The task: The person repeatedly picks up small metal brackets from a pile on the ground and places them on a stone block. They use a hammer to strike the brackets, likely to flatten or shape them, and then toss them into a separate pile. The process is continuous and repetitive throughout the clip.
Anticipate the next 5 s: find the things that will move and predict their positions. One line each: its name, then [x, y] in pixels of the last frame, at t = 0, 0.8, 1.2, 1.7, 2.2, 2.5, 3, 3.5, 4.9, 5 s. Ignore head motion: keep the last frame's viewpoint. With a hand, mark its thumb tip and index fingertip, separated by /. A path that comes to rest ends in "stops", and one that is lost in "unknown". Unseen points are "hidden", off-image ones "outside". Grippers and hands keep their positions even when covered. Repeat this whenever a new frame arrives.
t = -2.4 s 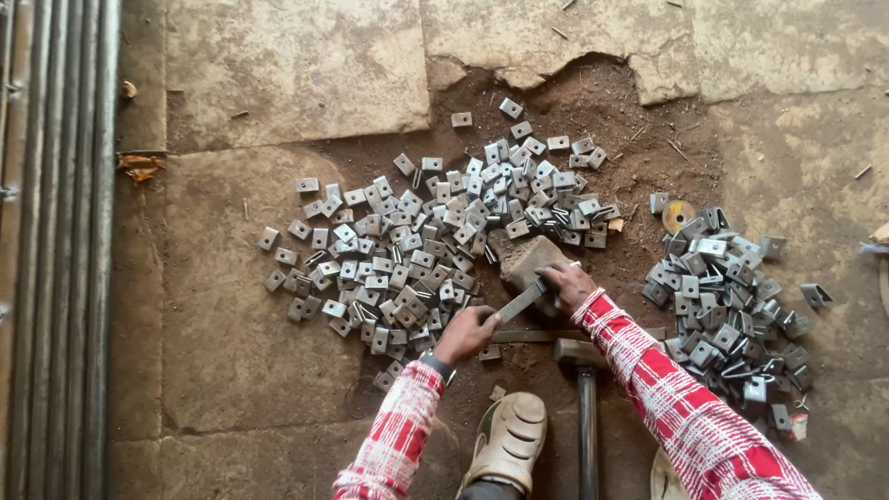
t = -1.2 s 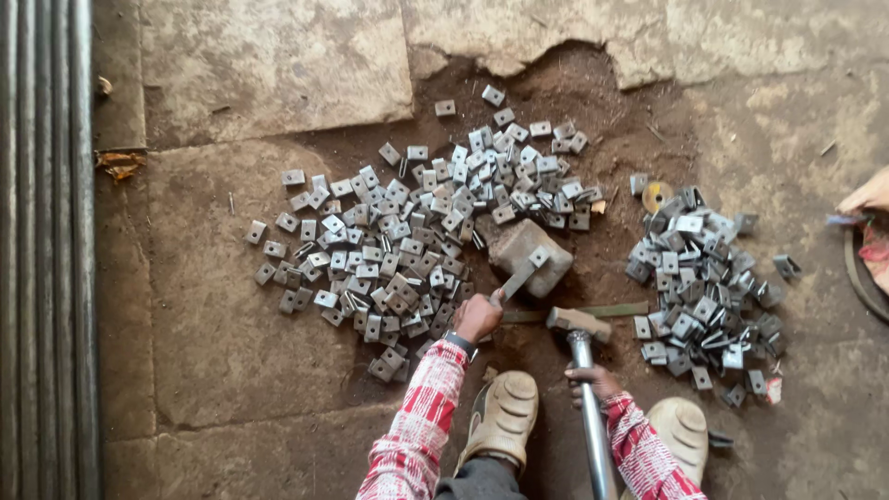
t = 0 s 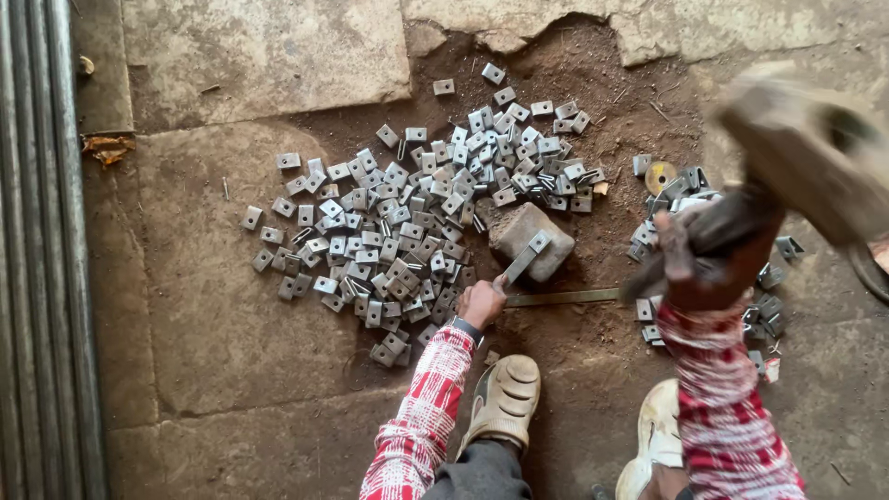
hammer with steel handle: [778, 174] [613, 224] [670, 202] [613, 207] [593, 208] [569, 245] [560, 248] [624, 279] [599, 218] [635, 209]
left hand: [502, 275]/[493, 292] [504, 276]/[492, 291] [503, 277]/[492, 289] [501, 278]/[491, 295] [501, 278]/[489, 291] [504, 277]/[492, 292] [504, 278]/[493, 295] [499, 284]/[493, 284] [511, 298]/[500, 299] [512, 295]/[501, 297]
right hand: [652, 228]/[702, 191] [576, 266]/[609, 237] [614, 255]/[654, 221] [592, 258]/[623, 234] [577, 270]/[607, 240] [575, 287]/[586, 261] [576, 302]/[587, 271] [597, 329]/[625, 308] [587, 277]/[611, 247] [603, 269]/[636, 251]

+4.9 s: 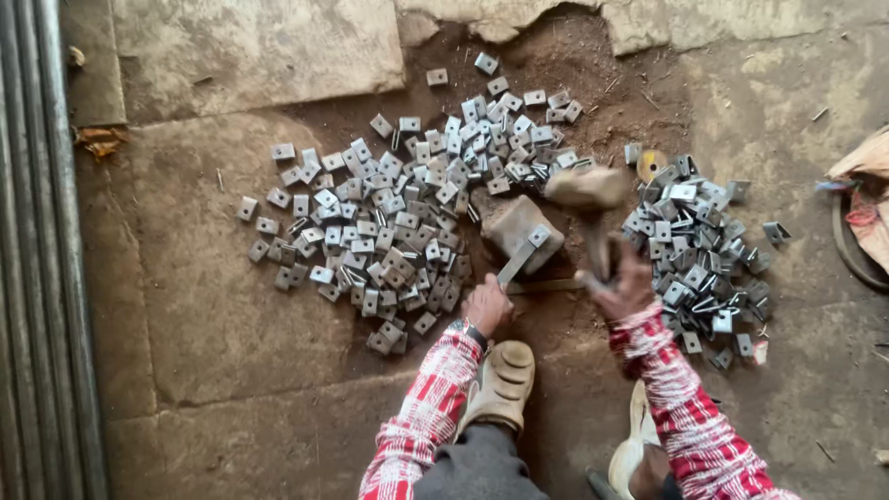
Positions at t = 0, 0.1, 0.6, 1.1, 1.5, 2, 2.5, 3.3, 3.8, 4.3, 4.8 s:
hammer with steel handle: [590, 206] [626, 197] [591, 307] [590, 318] [593, 331] [599, 324] [599, 324] [599, 324] [599, 324] [592, 313] [617, 259]
flat steel strip tool: [515, 262] [518, 259] [522, 250] [498, 207] [491, 210] [471, 219] [476, 253] [495, 262] [504, 245] stops
small folded metal bracket: [538, 236] [540, 233] [539, 218] [500, 156] [516, 160] hidden hidden hidden hidden hidden hidden
small folded metal bracket: hidden hidden hidden hidden hidden hidden [668, 230] [537, 231] [525, 227] stops
left hand: [505, 285]/[493, 287] [506, 282]/[495, 285] [515, 272]/[508, 274] [492, 221]/[503, 234] [482, 225]/[485, 240] [466, 247]/[466, 258] [468, 276]/[467, 282] [477, 275]/[474, 281] [486, 251]/[474, 278] stops
right hand: [580, 264]/[604, 235] [596, 256]/[628, 238] [569, 345]/[590, 328] [575, 346]/[595, 346] [584, 339]/[597, 340] [642, 272]/[658, 272] [655, 233]/[673, 236] [537, 234]/[537, 223] [542, 229]/[523, 212] [573, 338]/[603, 324] [590, 308]/[603, 294]

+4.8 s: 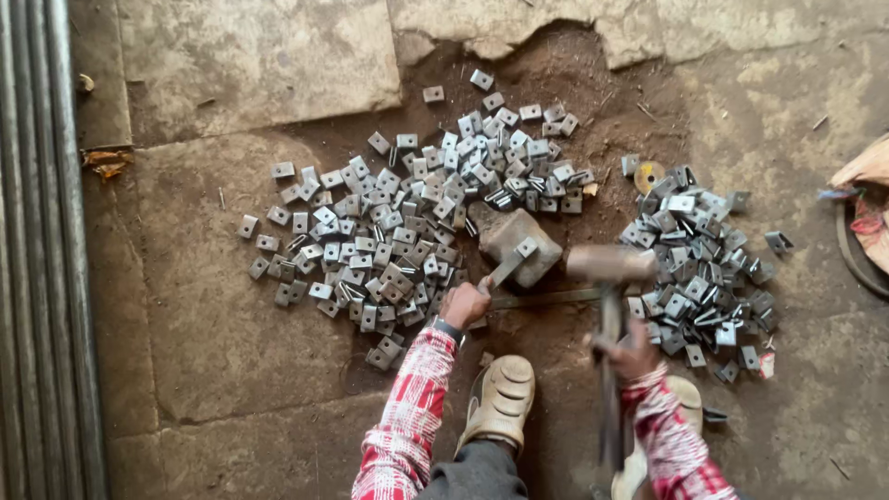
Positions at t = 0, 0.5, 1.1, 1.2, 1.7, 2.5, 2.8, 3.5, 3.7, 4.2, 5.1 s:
hammer with steel handle: [611, 289] [597, 224] [691, 219] [570, 238] [642, 217] [560, 253] [585, 273] [769, 215] [553, 238] [588, 230] [579, 333]
flat steel strip tool: [506, 268] [506, 267] [506, 270] [508, 271] [505, 268] [507, 279] [503, 271] [509, 276] [503, 277] [514, 280] [456, 244]
small folded metal bracket: [526, 247] [527, 245] [527, 248] [529, 250] [526, 246] [526, 257] [525, 247] [533, 252] [526, 249] [538, 253] [454, 192]
left hand: [486, 277]/[471, 297] [489, 275]/[473, 291] [492, 277]/[477, 294] [491, 277]/[477, 293] [490, 276]/[477, 296] [490, 278]/[476, 296] [486, 281]/[480, 298] [495, 294]/[488, 305] [494, 293]/[488, 298] [499, 295]/[493, 302] [451, 261]/[469, 277]
right hand: [590, 333]/[602, 318] [658, 259]/[675, 249] [560, 265]/[599, 231] [549, 280]/[579, 245] [582, 251]/[599, 226] [554, 303]/[584, 267] [566, 316]/[593, 289] [606, 231]/[643, 214] [564, 290]/[582, 260] [571, 274]/[595, 251] [591, 334]/[600, 338]

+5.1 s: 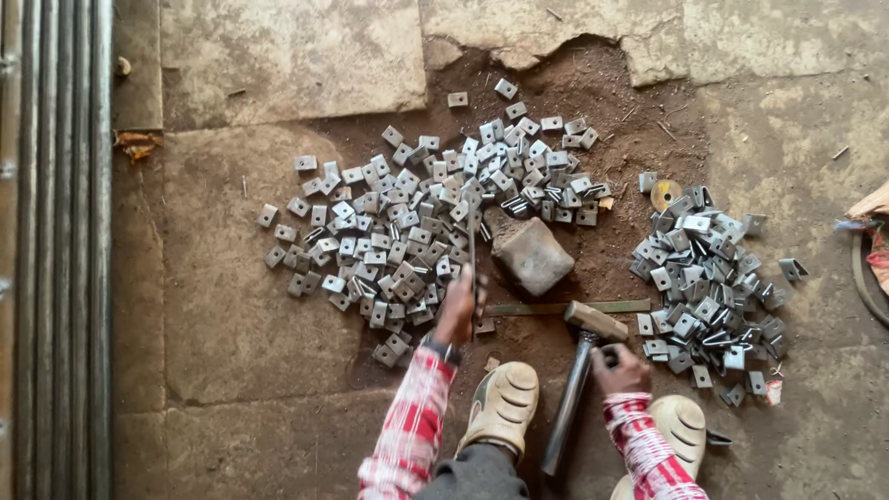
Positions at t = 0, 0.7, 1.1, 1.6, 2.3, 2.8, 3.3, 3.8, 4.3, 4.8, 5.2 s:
hammer with steel handle: [585, 350] [585, 350] [585, 350] [585, 350] [588, 341] [619, 293] [635, 225] [741, 192] [641, 180] [594, 210] [564, 254]
flat steel strip tool: [471, 250] [466, 291] [510, 285] [510, 276] stops
small folded metal bracket: hidden hidden [576, 253] [533, 255] stops
left hand: [465, 267]/[482, 283] [465, 325]/[471, 309] [494, 306]/[495, 316] [493, 286]/[487, 303] [497, 286]/[487, 304] stops
right hand: [598, 347]/[607, 353] [674, 248]/[691, 235] [586, 255]/[588, 240] [551, 261]/[537, 240] [568, 364]/[598, 354] [590, 335]/[601, 330] [564, 277]/[596, 249] [613, 249]/[659, 213] [599, 249]/[627, 224] [579, 270]/[607, 241] [561, 288]/[591, 257]

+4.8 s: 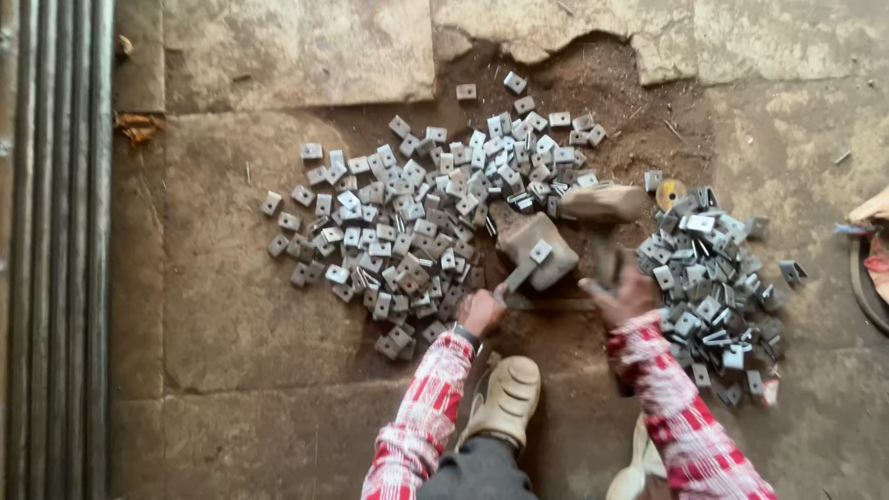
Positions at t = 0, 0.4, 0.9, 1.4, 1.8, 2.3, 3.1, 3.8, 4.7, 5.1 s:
hammer with steel handle: [604, 219] [571, 263] [625, 277] [648, 239] [651, 226] [618, 243] [605, 337] stops
flat steel strip tool: [518, 276] [521, 282] [524, 281] [524, 282] [525, 283] [524, 286] [480, 242] [480, 254] [514, 286] [514, 270]
small folded metal bracket: [540, 251] [542, 258] [554, 261] [553, 262] [554, 265] [553, 267] [482, 200] hidden hidden hidden
small folded metal bracket: hidden hidden hidden hidden hidden hidden hidden [646, 313] [572, 252] [539, 253]
left hand: [504, 289]/[490, 306] [505, 287]/[492, 307] [504, 294]/[494, 294] [506, 297]/[496, 304] [507, 297]/[497, 303] [506, 299]/[495, 305] [473, 238]/[494, 254] [474, 284]/[481, 287] [498, 295]/[493, 305] [497, 278]/[489, 291]
right hand: [586, 279]/[616, 251] [567, 296]/[598, 265] [599, 321]/[630, 296] [612, 284]/[637, 261] [618, 284]/[640, 264] [599, 301]/[627, 276] [580, 365]/[599, 352] [634, 307]/[649, 309] [570, 257]/[570, 240] [550, 260]/[537, 240]

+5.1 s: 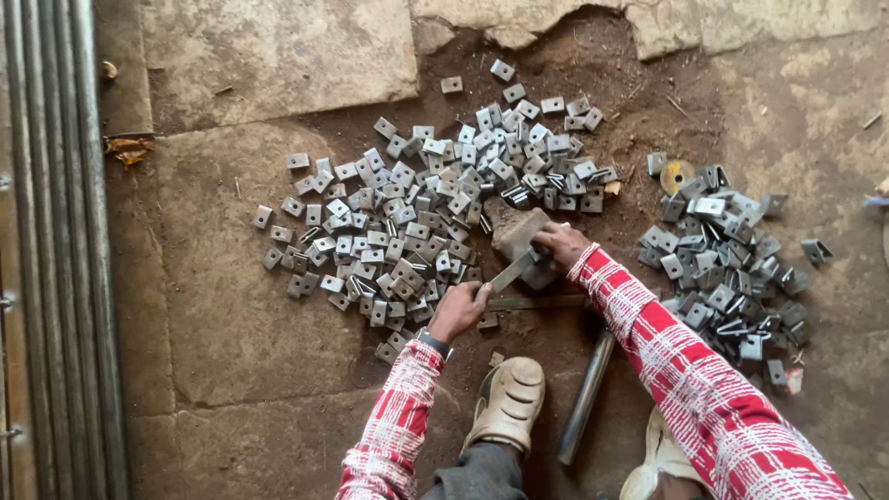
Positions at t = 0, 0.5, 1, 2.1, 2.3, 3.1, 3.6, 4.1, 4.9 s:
hammer with steel handle: [604, 347] [599, 336] [616, 332] [730, 209] [592, 243] [572, 230] [551, 248] [553, 257] [753, 251]
right hand: [549, 259]/[534, 238] [590, 322]/[626, 305] [597, 347]/[603, 340] [634, 254]/[668, 229] [578, 279]/[605, 252] [575, 273]/[601, 248] [566, 281]/[587, 253] [570, 298]/[591, 269] [667, 259]/[709, 243]

